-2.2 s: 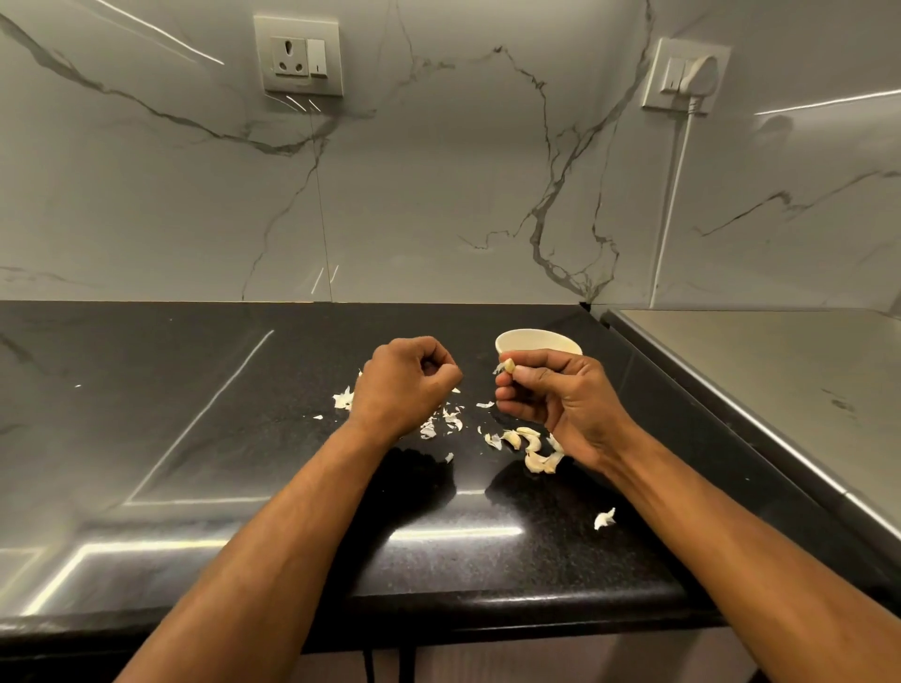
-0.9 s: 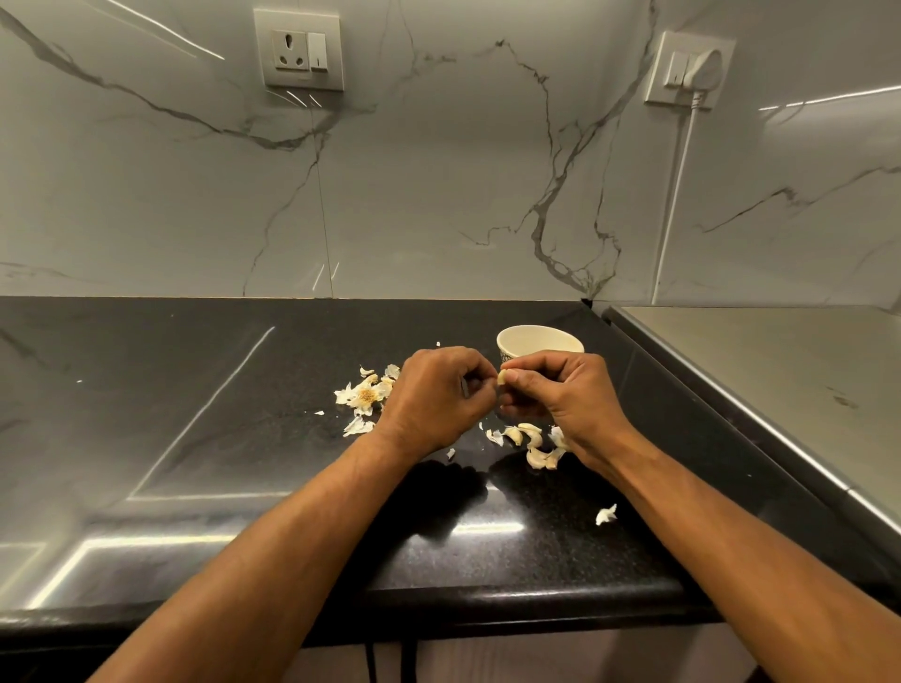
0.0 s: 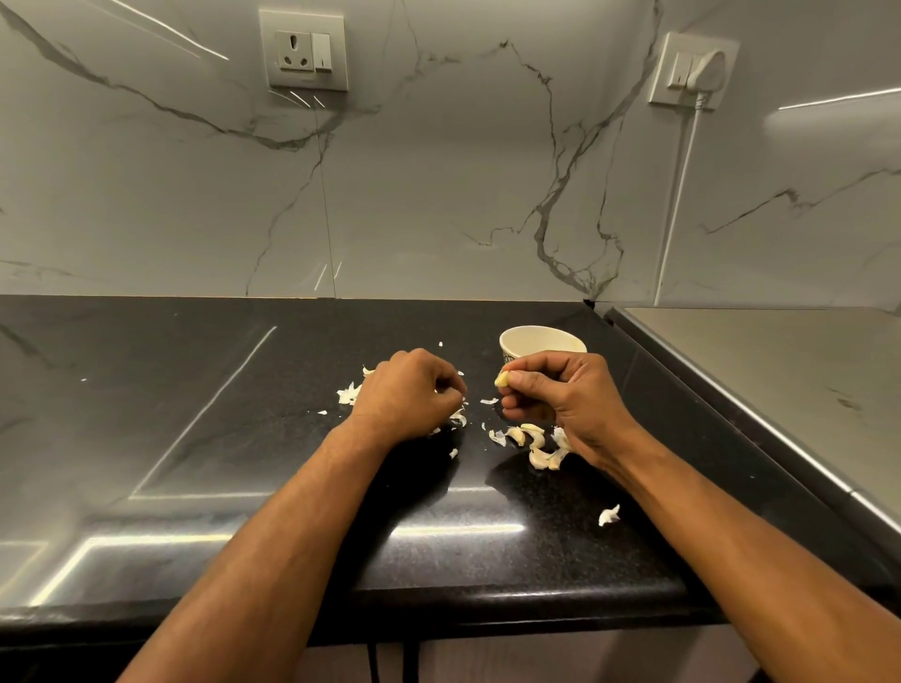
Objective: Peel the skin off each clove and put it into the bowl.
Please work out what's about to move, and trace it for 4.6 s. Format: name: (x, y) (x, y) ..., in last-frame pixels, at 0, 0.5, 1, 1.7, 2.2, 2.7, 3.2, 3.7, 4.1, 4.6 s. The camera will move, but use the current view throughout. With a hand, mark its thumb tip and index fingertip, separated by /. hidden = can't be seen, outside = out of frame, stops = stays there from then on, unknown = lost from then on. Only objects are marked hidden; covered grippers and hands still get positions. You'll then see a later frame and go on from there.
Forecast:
small garlic clove: (501, 379) (500, 379) (499, 376) (496, 380) (495, 390) (502, 374) (502, 377) (515, 368) (564, 351) (569, 348)
left hand: (454, 388)/(468, 389) (497, 382)/(501, 385) (491, 376)/(499, 382) (489, 379)/(496, 384) (486, 393)/(487, 397) (483, 376)/(489, 381) (483, 376)/(491, 384) (466, 377)/(472, 383) (445, 379)/(457, 377) (461, 384)/(476, 379)
right hand: (508, 378)/(502, 376) (507, 380)/(503, 375) (505, 384)/(501, 377) (502, 388)/(498, 374) (497, 395)/(492, 380) (513, 380)/(498, 362) (509, 378)/(494, 370) (515, 370)/(509, 362) (563, 340)/(565, 332) (572, 337)/(571, 327)

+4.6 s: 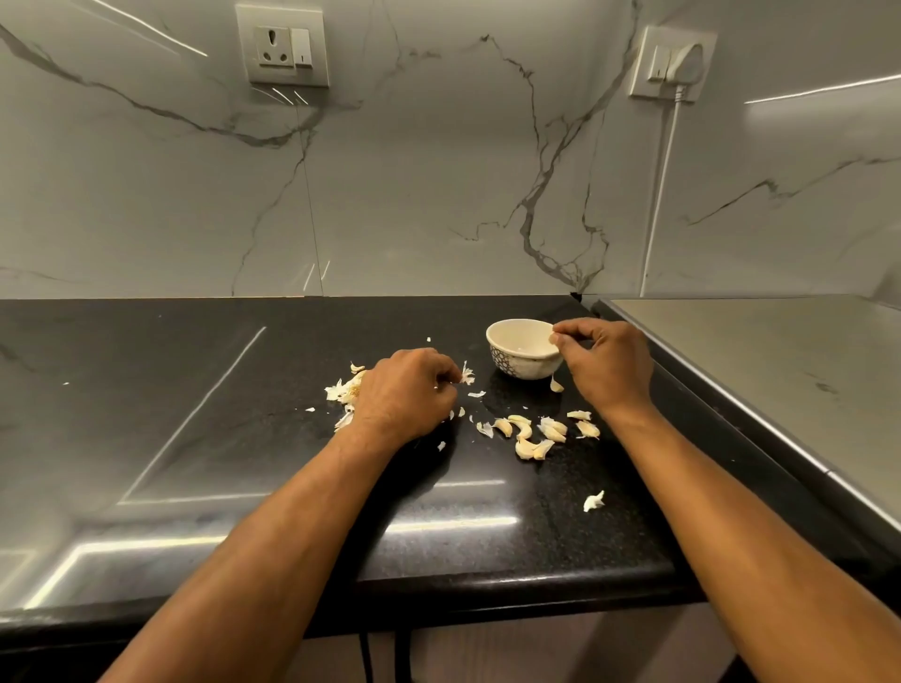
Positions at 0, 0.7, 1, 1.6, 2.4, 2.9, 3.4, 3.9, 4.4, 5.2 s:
curved garlic clove: (504, 427) (504, 427) (501, 424) (499, 406) (496, 378) (500, 370) (499, 366) (496, 365) (489, 363) (486, 363)
left hand: (448, 377)/(463, 372) (443, 386)/(458, 390) (445, 384)/(461, 388) (501, 396)/(496, 389) (492, 383)/(491, 390) (489, 373)/(489, 380) (454, 370)/(461, 376) (435, 373)/(444, 374) (492, 378)/(485, 375) (484, 363)/(488, 366)
right hand: (557, 329)/(556, 319) (506, 394)/(494, 392) (493, 424)/(490, 419) (495, 376)/(495, 375) (495, 371)/(494, 373) (504, 362)/(495, 368) (506, 365)/(493, 365) (504, 366)/(495, 360) (498, 366)/(492, 360) (493, 371)/(490, 361)

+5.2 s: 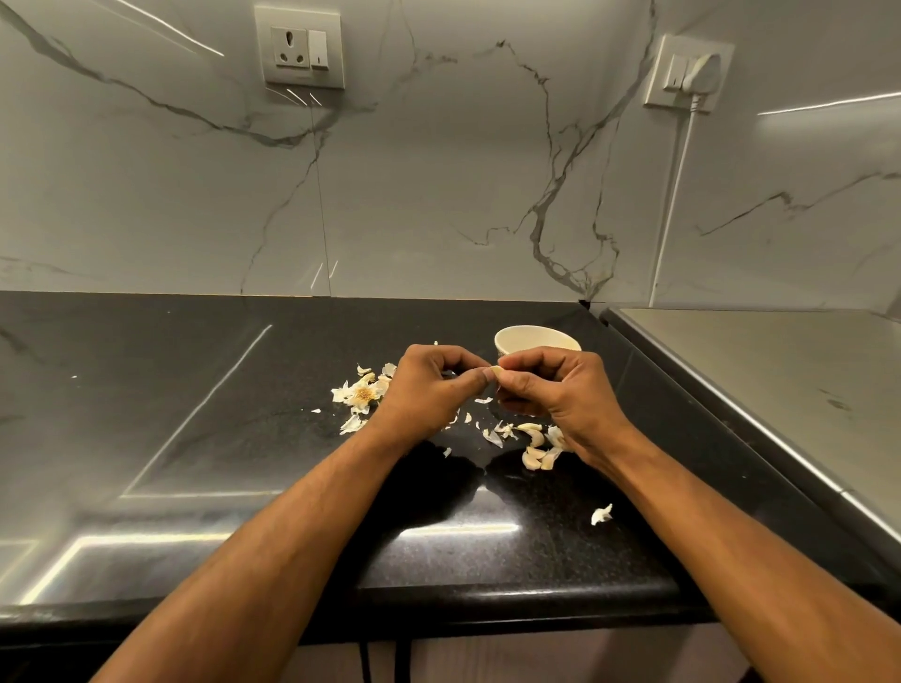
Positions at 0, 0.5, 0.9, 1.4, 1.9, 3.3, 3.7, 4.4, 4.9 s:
curved garlic clove: (496, 370) (492, 377) (495, 378) (505, 369) (500, 371) (493, 372) (495, 374) (515, 360) (508, 368)
left hand: (493, 370)/(497, 373) (485, 379)/(491, 381) (484, 378)/(486, 382) (474, 375)/(483, 381) (496, 375)/(495, 389) (480, 372)/(485, 377) (489, 374)/(491, 379) (444, 376)/(444, 376) (493, 379)/(495, 370)
right hand: (502, 378)/(498, 368) (498, 386)/(495, 376) (500, 384)/(491, 372) (512, 371)/(505, 361) (505, 374)/(500, 361) (509, 380)/(498, 363) (501, 374)/(492, 370) (520, 360)/(510, 365) (513, 367)/(504, 366)

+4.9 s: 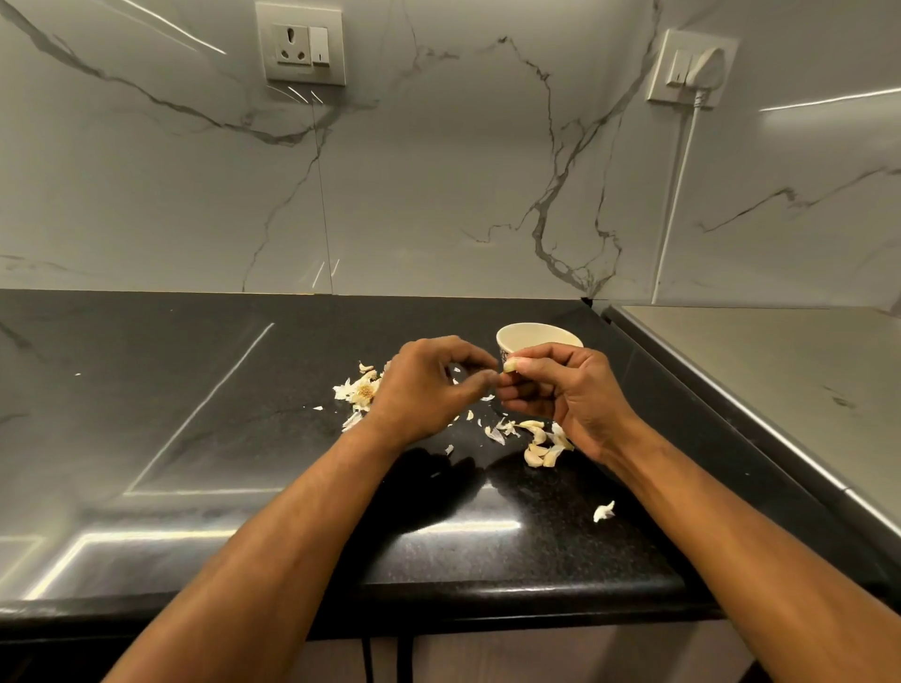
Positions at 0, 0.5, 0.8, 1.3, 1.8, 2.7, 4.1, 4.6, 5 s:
curved garlic clove: (510, 365) (505, 371) (502, 369) (504, 369) (497, 387) (504, 377) stops
left hand: (495, 376)/(497, 368) (506, 380)/(504, 373) (500, 374)/(504, 369) (484, 369)/(488, 375) (479, 372)/(484, 374) (496, 385)/(495, 384) (455, 385)/(447, 389) (501, 381)/(498, 380) (491, 376)/(494, 382)
right hand: (515, 364)/(506, 363) (510, 363)/(503, 374) (508, 366)/(503, 372) (513, 367)/(501, 373) (501, 390)/(495, 384) (510, 372)/(508, 375) stops

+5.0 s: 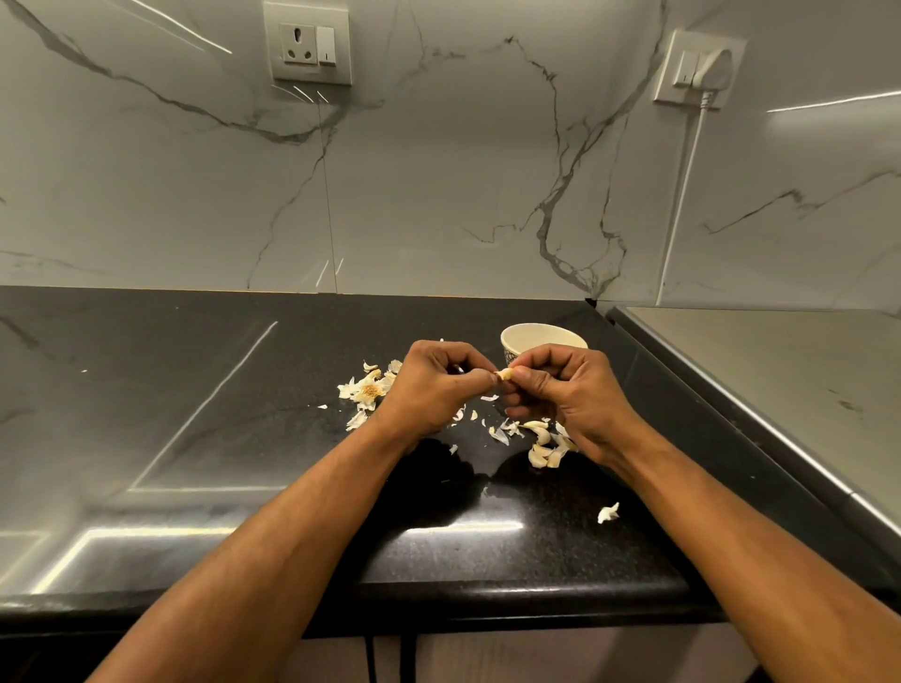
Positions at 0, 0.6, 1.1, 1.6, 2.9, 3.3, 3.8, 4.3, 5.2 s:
left hand: (495, 376)/(499, 383) (453, 367)/(457, 373) (466, 369)/(476, 371) (499, 381)/(504, 384) (503, 378)/(504, 380) (511, 378)/(510, 370) (509, 377)/(505, 374) (503, 360)/(498, 369) (504, 375)/(505, 373)

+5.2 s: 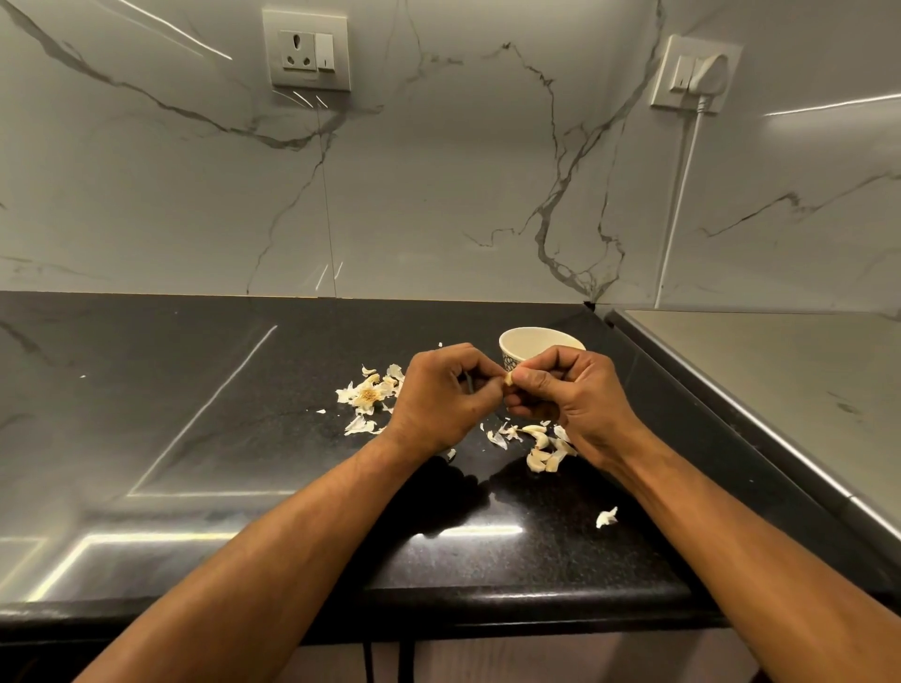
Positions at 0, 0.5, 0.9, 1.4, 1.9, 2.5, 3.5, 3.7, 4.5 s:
left hand: (502, 379)/(503, 377) (502, 369)/(503, 372) (513, 384)/(508, 374) (507, 381)/(503, 369) (501, 372)/(504, 376) (501, 376)/(503, 381) (492, 376)/(497, 384) (490, 384)/(492, 391) (480, 375)/(486, 387)
right hand: (515, 376)/(516, 376) (518, 371)/(509, 362) (516, 372)/(509, 368) (515, 374)/(503, 363) (517, 376)/(503, 369) (514, 375)/(506, 370) (507, 386)/(497, 372) (499, 393)/(491, 380) (518, 370)/(509, 361)

